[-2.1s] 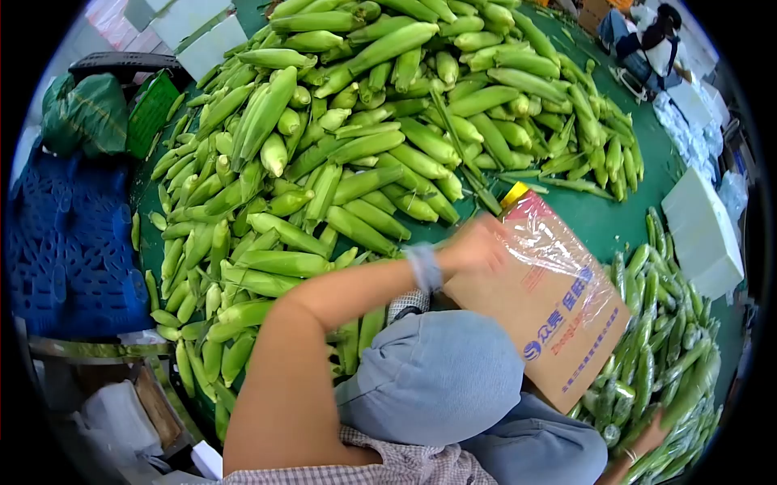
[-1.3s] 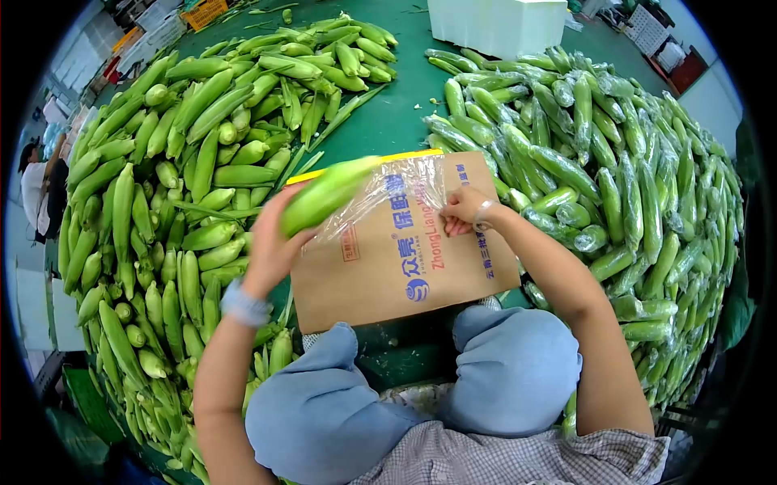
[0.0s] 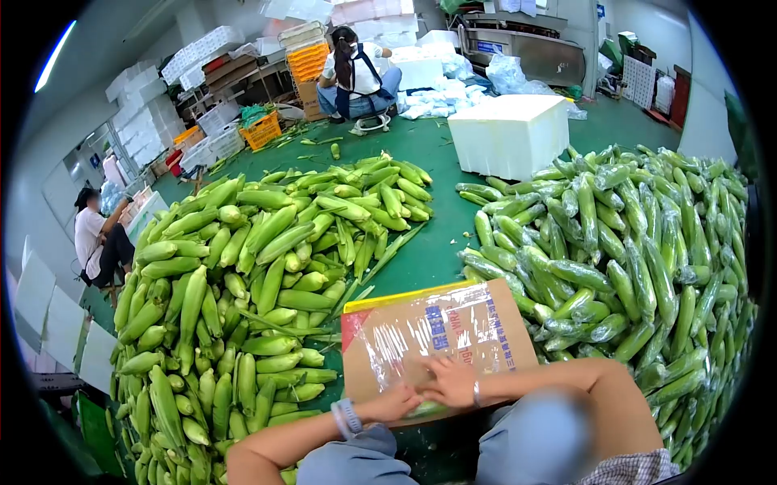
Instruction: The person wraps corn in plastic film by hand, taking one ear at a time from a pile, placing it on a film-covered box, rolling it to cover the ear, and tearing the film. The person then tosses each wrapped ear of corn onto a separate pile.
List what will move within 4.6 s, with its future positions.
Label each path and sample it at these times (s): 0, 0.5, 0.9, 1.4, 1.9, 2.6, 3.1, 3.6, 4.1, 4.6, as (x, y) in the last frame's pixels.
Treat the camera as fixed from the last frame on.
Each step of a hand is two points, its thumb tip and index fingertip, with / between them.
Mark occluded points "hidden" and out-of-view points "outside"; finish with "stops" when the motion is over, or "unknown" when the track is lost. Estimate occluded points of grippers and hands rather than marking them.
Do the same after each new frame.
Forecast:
green ear of corn: (419, 407) (421, 329) (381, 432) (361, 353) (620, 236) hidden hidden hidden hidden hidden
green ear of corn: hidden hidden hidden hidden hidden (300, 384) (410, 311) (406, 323) (427, 376) (436, 336)
clear plastic film: (427, 343) (410, 311) (396, 323) (433, 313) (433, 313) (415, 324) (413, 318) (395, 341) (417, 332) (403, 318)
left hand: (422, 405)/(415, 402) (436, 346)/(426, 314) (369, 444)/(391, 435) (348, 332)/(332, 318) (306, 383)/(308, 384) (312, 394)/(291, 370) (424, 324)/(423, 296) (350, 371)/(345, 373) (420, 389)/(407, 368) (430, 354)/(430, 332)
right hand: (427, 398)/(414, 380) (432, 311)/(433, 304) (433, 324)/(434, 310) (388, 398)/(391, 393) (607, 290)/(611, 280) (461, 331)/(479, 329) (436, 285)/(435, 288) (426, 334)/(413, 310) (430, 355)/(425, 338) (436, 301)/(434, 295)

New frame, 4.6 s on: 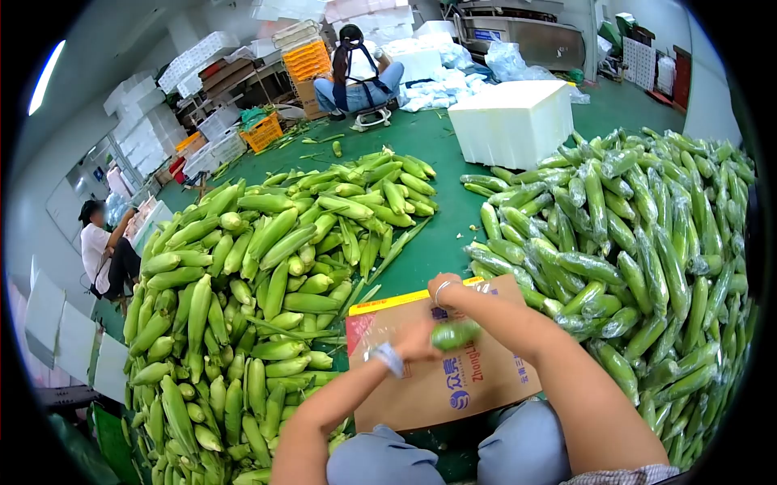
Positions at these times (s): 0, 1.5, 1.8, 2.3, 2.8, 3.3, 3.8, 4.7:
green ear of corn: (442, 337) (686, 235) hidden hidden hidden hidden hidden hidden
green ear of corn: hidden hidden hidden hidden (408, 300) (400, 313) (445, 417) hidden
clear plastic film: (410, 318) (415, 318) (415, 318) (417, 315) (452, 320) (408, 330) (424, 356) (407, 320)
left hand: (436, 355)/(436, 333) (320, 451)/(311, 442) (326, 473)/(317, 461) (328, 461)/(312, 450) (401, 323)/(391, 292) (396, 355)/(377, 343) (405, 411)/(412, 417) (425, 416)/(434, 419)
right hand: (442, 301)/(440, 294) (674, 293)/(674, 297) (666, 241)/(662, 235) (471, 334)/(491, 315) (514, 332)/(508, 336) (421, 319)/(410, 293) (450, 429)/(437, 404) (451, 305)/(456, 298)

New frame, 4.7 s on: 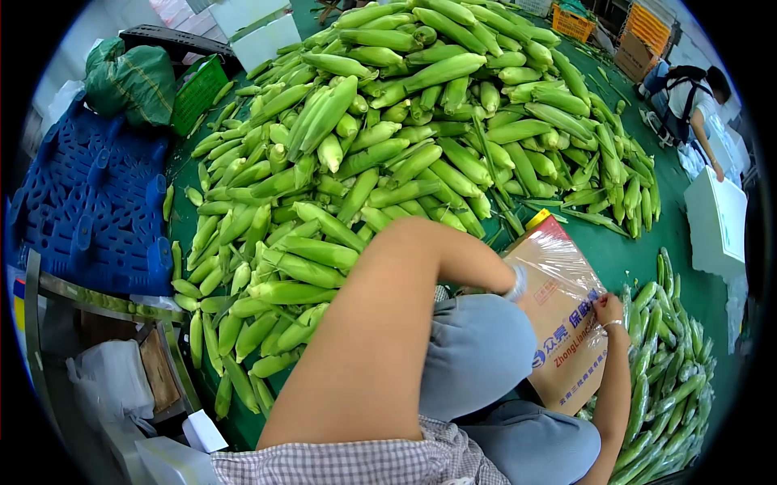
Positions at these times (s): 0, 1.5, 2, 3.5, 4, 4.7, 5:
green ear of corn: hidden hidden (552, 247) (578, 339) (531, 348) (543, 235) (563, 270)
clear plastic film: (565, 269) (583, 282) (587, 292) (583, 289) (577, 289) (577, 279) (577, 279)

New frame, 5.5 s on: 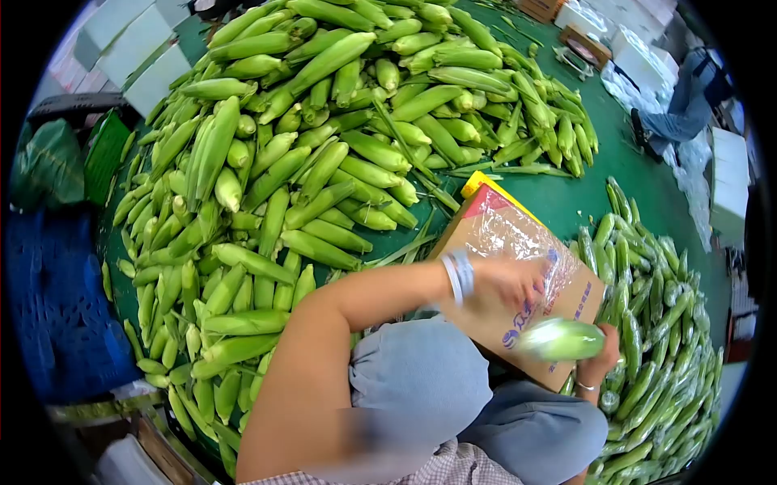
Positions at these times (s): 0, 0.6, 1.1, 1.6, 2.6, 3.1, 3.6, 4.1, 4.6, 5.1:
green ear of corn: hidden (377, 157) (545, 246) (550, 238) (549, 270) (422, 303) (496, 247) (539, 300) (579, 307) hidden
green ear of corn: hidden hidden hidden hidden hidden hidden hidden hidden (317, 208) (363, 189)
clear plastic film: (516, 236) (516, 236) (561, 259) (511, 234) (522, 235) (511, 232) (514, 237) stops
left hand: (523, 252)/(521, 269) (376, 165)/(373, 178) (518, 247)/(533, 220) (483, 243)/(476, 235) (536, 294)/(548, 256) (419, 309)/(417, 311) (502, 221)/(510, 217) (526, 274)/(517, 279) (369, 187)/(358, 171) (341, 218)/(341, 186)
right hand: (590, 333)/(603, 332) (585, 315)/(583, 322) (610, 280)/(608, 280) (541, 246)/(546, 224) (557, 253)/(556, 243) (552, 265)/(552, 259) (478, 298)/(463, 286) (578, 298)/(584, 290) (582, 335)/(597, 328) (667, 385)/(667, 380)

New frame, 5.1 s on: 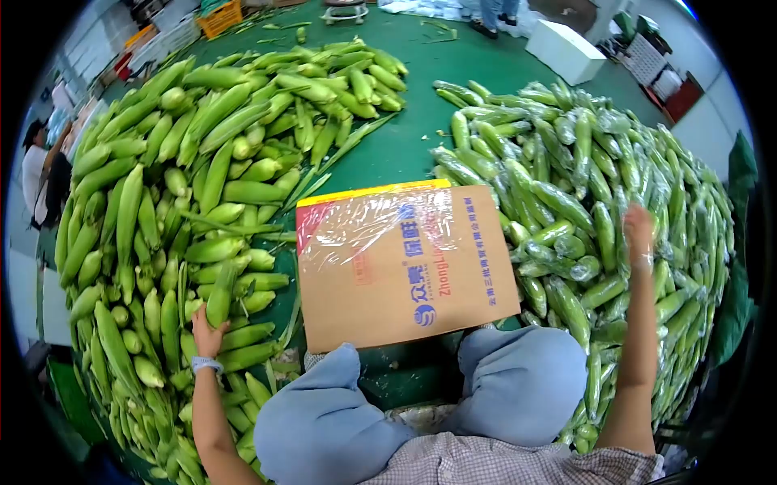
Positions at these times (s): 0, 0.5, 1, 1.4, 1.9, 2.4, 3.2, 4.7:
green ear of corn: (220, 295) (397, 208) (372, 214) (406, 314) (405, 252) (384, 330) (342, 273) hidden
clear plastic film: (370, 227) (409, 219) (359, 232) (395, 250) (382, 219) (372, 217) (388, 216) (388, 216)
left hand: (228, 327)/(207, 305) (376, 238)/(372, 197) (338, 263)/(324, 259) (338, 339)/(333, 343) (401, 283)/(402, 237) (356, 342)/(373, 326) (296, 234)/(297, 232) (224, 383)/(216, 373)
right hand: (630, 215)/(627, 209) (498, 209)/(492, 208) (379, 227)/(373, 194) (419, 323)/(403, 292) (385, 213)/(384, 198) (399, 207)/(398, 199) (379, 305)/(369, 284) (464, 271)/(481, 258)

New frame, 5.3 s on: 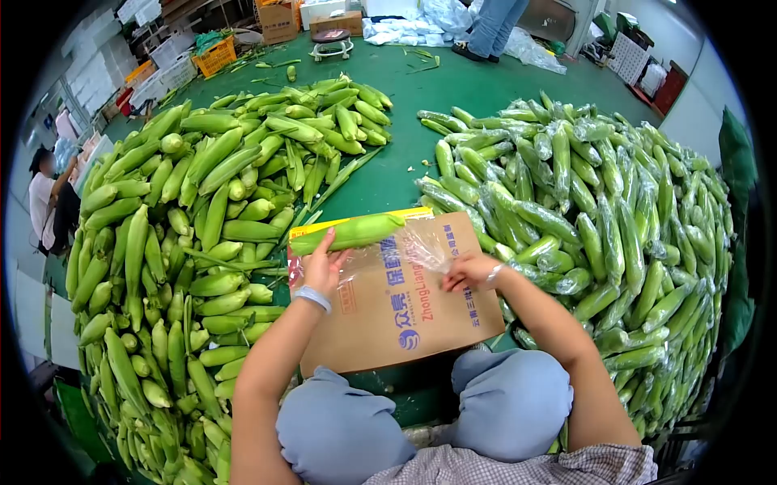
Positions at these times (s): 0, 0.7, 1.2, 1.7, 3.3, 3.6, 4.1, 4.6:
green ear of corn: (348, 234) (356, 246) (395, 322) (405, 285) (675, 196) hidden hidden hidden
green ear of corn: hidden hidden hidden hidden hidden hidden (216, 341) (372, 238)
clear plastic film: (388, 251) (351, 264) (379, 267) (359, 255) (363, 256) (363, 256) (369, 257) (380, 255)
left hand: (330, 234)/(328, 229) (298, 299)/(293, 300) (391, 337)/(376, 317) (398, 311)/(401, 290) (239, 343)/(225, 338) (220, 360)/(221, 348) (223, 353)/(211, 333) (364, 236)/(364, 234)
right hand: (450, 264)/(454, 276) (377, 265)/(361, 240) (398, 302)/(384, 283) (391, 237)/(394, 227) (642, 221)/(641, 211) (516, 254)/(514, 247) (428, 268)/(452, 265) (463, 225)/(454, 233)

